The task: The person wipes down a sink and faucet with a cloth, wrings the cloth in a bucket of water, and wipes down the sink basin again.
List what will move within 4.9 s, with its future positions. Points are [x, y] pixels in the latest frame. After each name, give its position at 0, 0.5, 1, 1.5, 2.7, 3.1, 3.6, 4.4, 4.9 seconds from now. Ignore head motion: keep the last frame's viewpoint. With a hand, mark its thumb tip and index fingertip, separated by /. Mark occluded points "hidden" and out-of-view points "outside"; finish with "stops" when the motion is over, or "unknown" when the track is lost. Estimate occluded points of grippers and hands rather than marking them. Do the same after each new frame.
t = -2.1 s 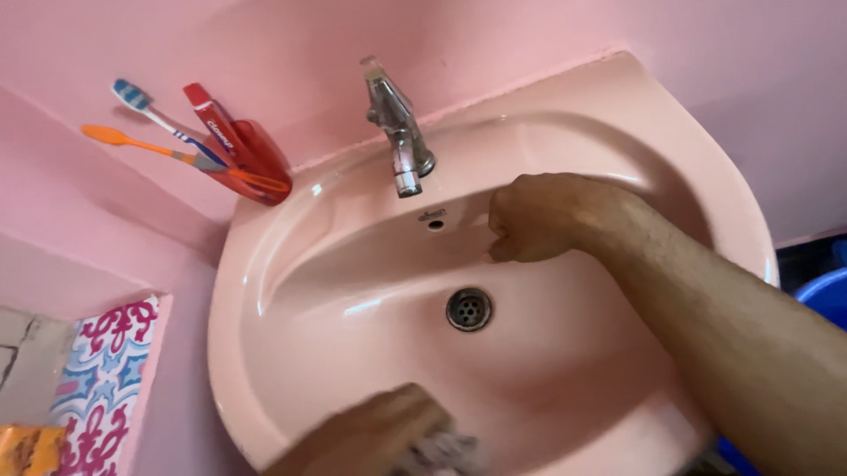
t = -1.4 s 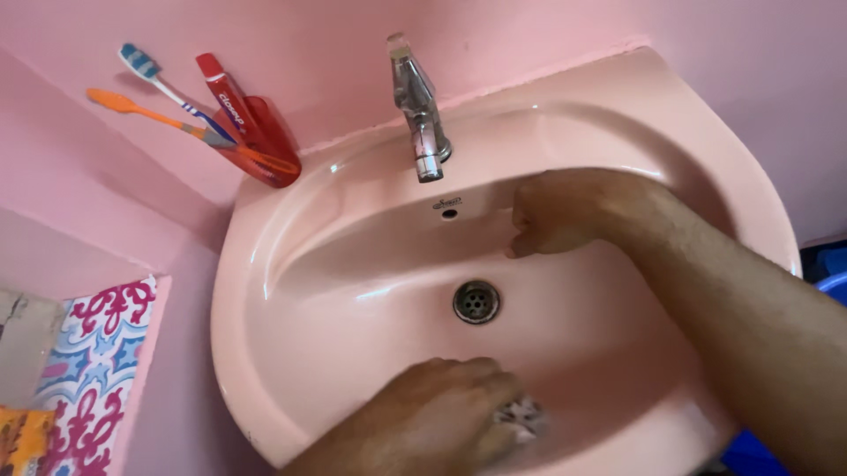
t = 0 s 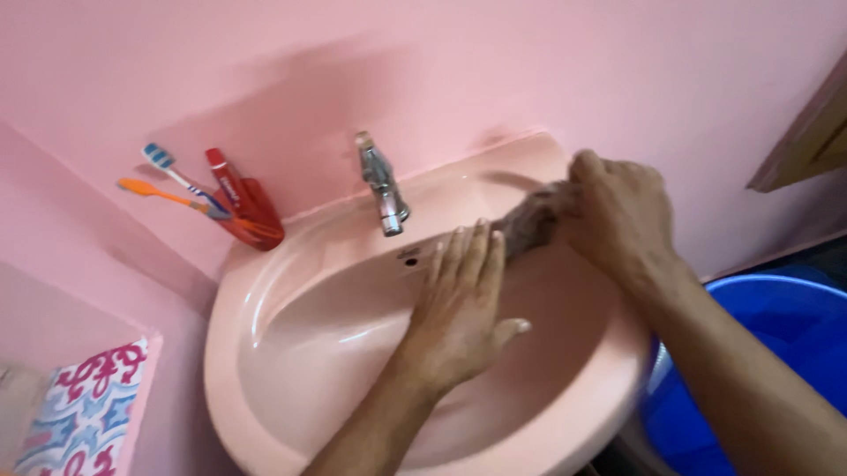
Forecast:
grey-beige cleaning cloth: [536, 219] [614, 282] outside outside hidden hidden outside outside outside
left hand: [521, 325]/[494, 228] [753, 377]/[721, 309] [805, 363]/[806, 344] [815, 430]/[823, 415] [805, 454]/[797, 426] [773, 426]/[783, 406] outside/[846, 323] outside outside
right hand: [563, 205]/[580, 186] [718, 329]/[749, 311] outside/[846, 303] outside [735, 451]/[729, 445] [743, 423]/[742, 418] outside outside outside

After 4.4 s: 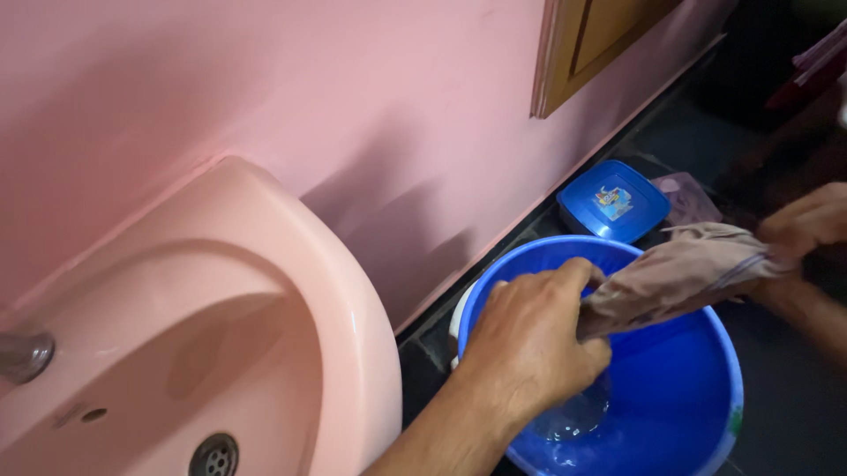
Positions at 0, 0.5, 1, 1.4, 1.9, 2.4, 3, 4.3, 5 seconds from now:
grey-beige cleaning cloth: [682, 274] [621, 323] [617, 316] [611, 277] [623, 310] [629, 329] [586, 331] hidden [596, 316]
left hand: [599, 346]/[597, 280] [584, 352]/[603, 310] [584, 336]/[604, 303] [594, 385]/[557, 327] [610, 348]/[577, 258] [591, 372]/[601, 310] [562, 337]/[564, 275] [565, 336]/[568, 296] [563, 347]/[560, 282]
right hand: [700, 286]/[710, 258] [648, 372]/[633, 320] [586, 344]/[566, 314] [628, 296]/[613, 286] [628, 319]/[623, 294] [597, 383]/[582, 353] [601, 311]/[590, 293] [605, 331]/[608, 311] [603, 366]/[592, 284]

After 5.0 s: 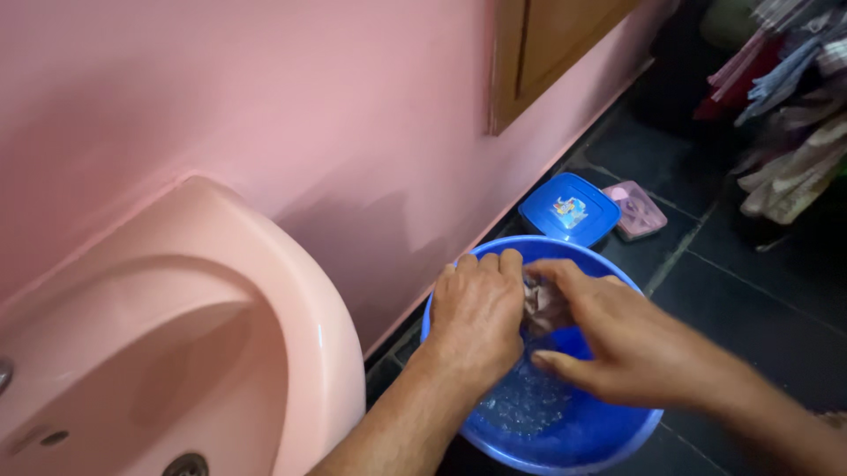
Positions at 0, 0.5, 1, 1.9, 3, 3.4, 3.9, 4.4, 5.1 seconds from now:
grey-beige cleaning cloth: [540, 304] [543, 322] [525, 319] [557, 301] [538, 298] [532, 296] [560, 283] hidden hidden
left hand: [515, 336]/[509, 276] [517, 349]/[508, 301] [503, 332]/[510, 323] [529, 323]/[521, 292] [516, 325]/[524, 222] [518, 319]/[508, 216] [523, 296]/[527, 275] [536, 319]/[555, 240] [521, 300]/[511, 225]
right hand: [546, 348]/[532, 275] [528, 361]/[513, 335] [538, 296]/[540, 290] [560, 291]/[554, 267] [544, 292]/[551, 284] [541, 296]/[530, 264] [570, 281]/[556, 256] [533, 342]/[526, 323] [535, 280]/[531, 259]

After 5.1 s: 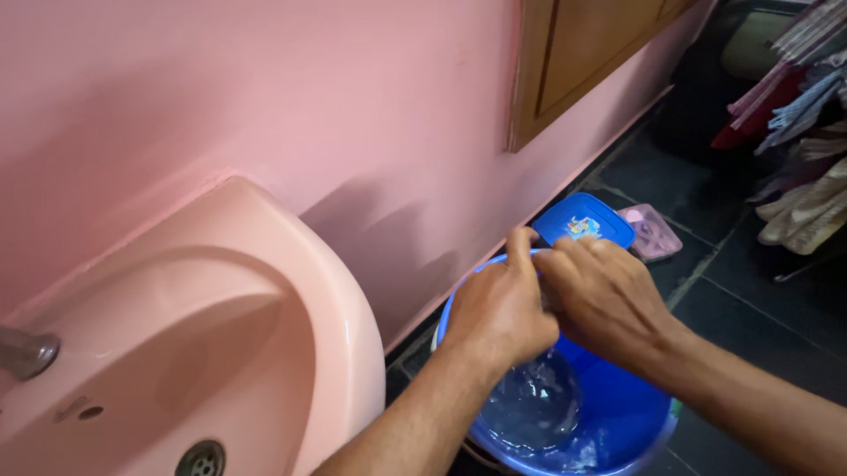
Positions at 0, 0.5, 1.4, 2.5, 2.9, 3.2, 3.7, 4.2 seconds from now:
grey-beige cleaning cloth: hidden [577, 291] [583, 299] [612, 313] [585, 325] [573, 337] [578, 308] [583, 277]
left hand: [538, 309]/[529, 237] [551, 312]/[539, 273] [618, 372]/[586, 268] [595, 326]/[609, 252] [545, 348]/[549, 329] [546, 357]/[541, 344] [532, 353]/[533, 349] [566, 324]/[543, 267]
right hand: [552, 291]/[548, 269] [580, 314]/[570, 274] [584, 304]/[598, 276] [601, 343]/[572, 310] [588, 357]/[577, 314] [561, 380]/[554, 337] [559, 313]/[574, 318] [603, 310]/[584, 275]

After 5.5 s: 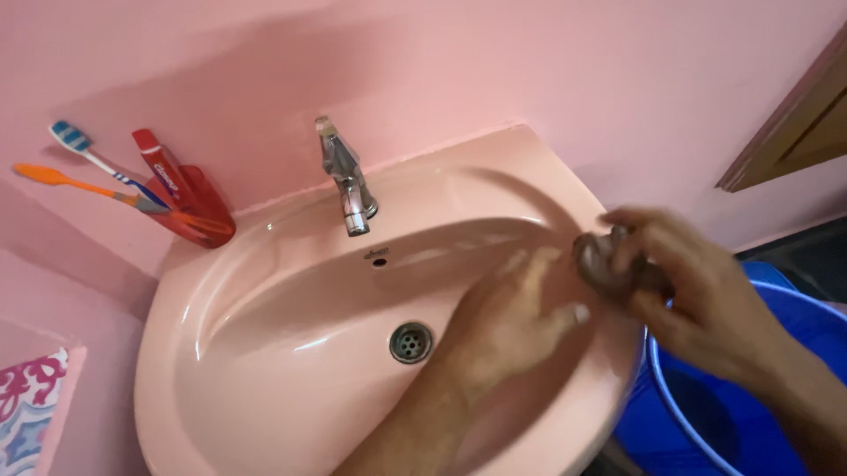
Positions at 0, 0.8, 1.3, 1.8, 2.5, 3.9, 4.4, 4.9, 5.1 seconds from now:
grey-beige cleaning cloth: [611, 264] [556, 378] [546, 383] [506, 408] [472, 346] [364, 309] [372, 288] [381, 278] [361, 286]
left hand: [580, 299]/[554, 249] [543, 297]/[532, 235] [521, 406]/[514, 409] [435, 367]/[437, 370] [440, 355]/[434, 351] [309, 313]/[312, 300] [341, 312]/[342, 269] [363, 323]/[349, 316] [348, 326]/[350, 320]
right hand: [647, 276]/[633, 245] [586, 411]/[564, 397] [586, 394]/[547, 368] [526, 411]/[496, 395] [479, 356]/[483, 338] [383, 296]/[356, 280] [389, 287]/[380, 265] [401, 273]/[399, 247] [381, 304]/[355, 282]

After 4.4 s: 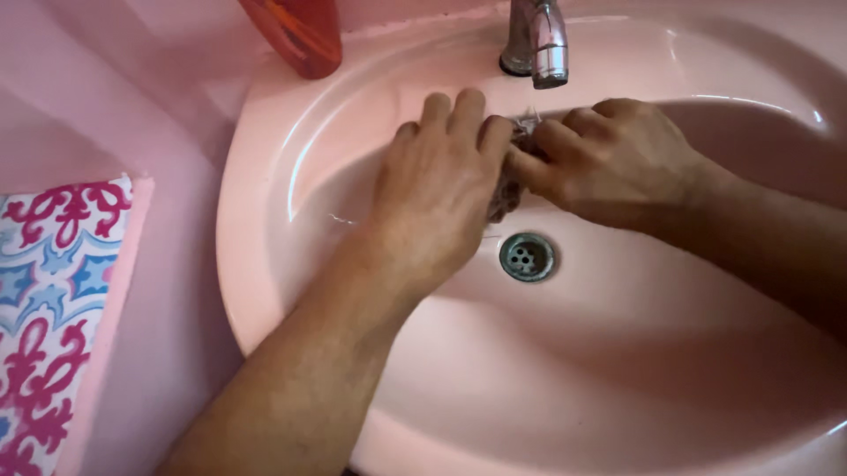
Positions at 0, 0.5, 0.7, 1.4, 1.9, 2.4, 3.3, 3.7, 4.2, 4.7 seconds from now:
grey-beige cleaning cloth: [512, 169] [526, 160] [496, 165] [507, 162] [518, 153] [542, 131] outside [592, 13] [566, 74] [546, 191]
left hand: [463, 195]/[482, 131] [490, 216]/[469, 202] [463, 216]/[464, 210] [506, 201]/[473, 159] [507, 181]/[477, 159] [497, 157]/[474, 118] [540, 122]/outside [555, 137]/outside [557, 118]/[491, 30] [528, 227]/[522, 175]
right hand: [531, 176]/[528, 140] [556, 159]/[560, 120] [520, 195]/[496, 154] [532, 179]/[538, 129] [559, 163]/[552, 126] [593, 138]/[587, 106] outside [598, 31]/outside [583, 81]/[579, 70] [588, 217]/[548, 199]

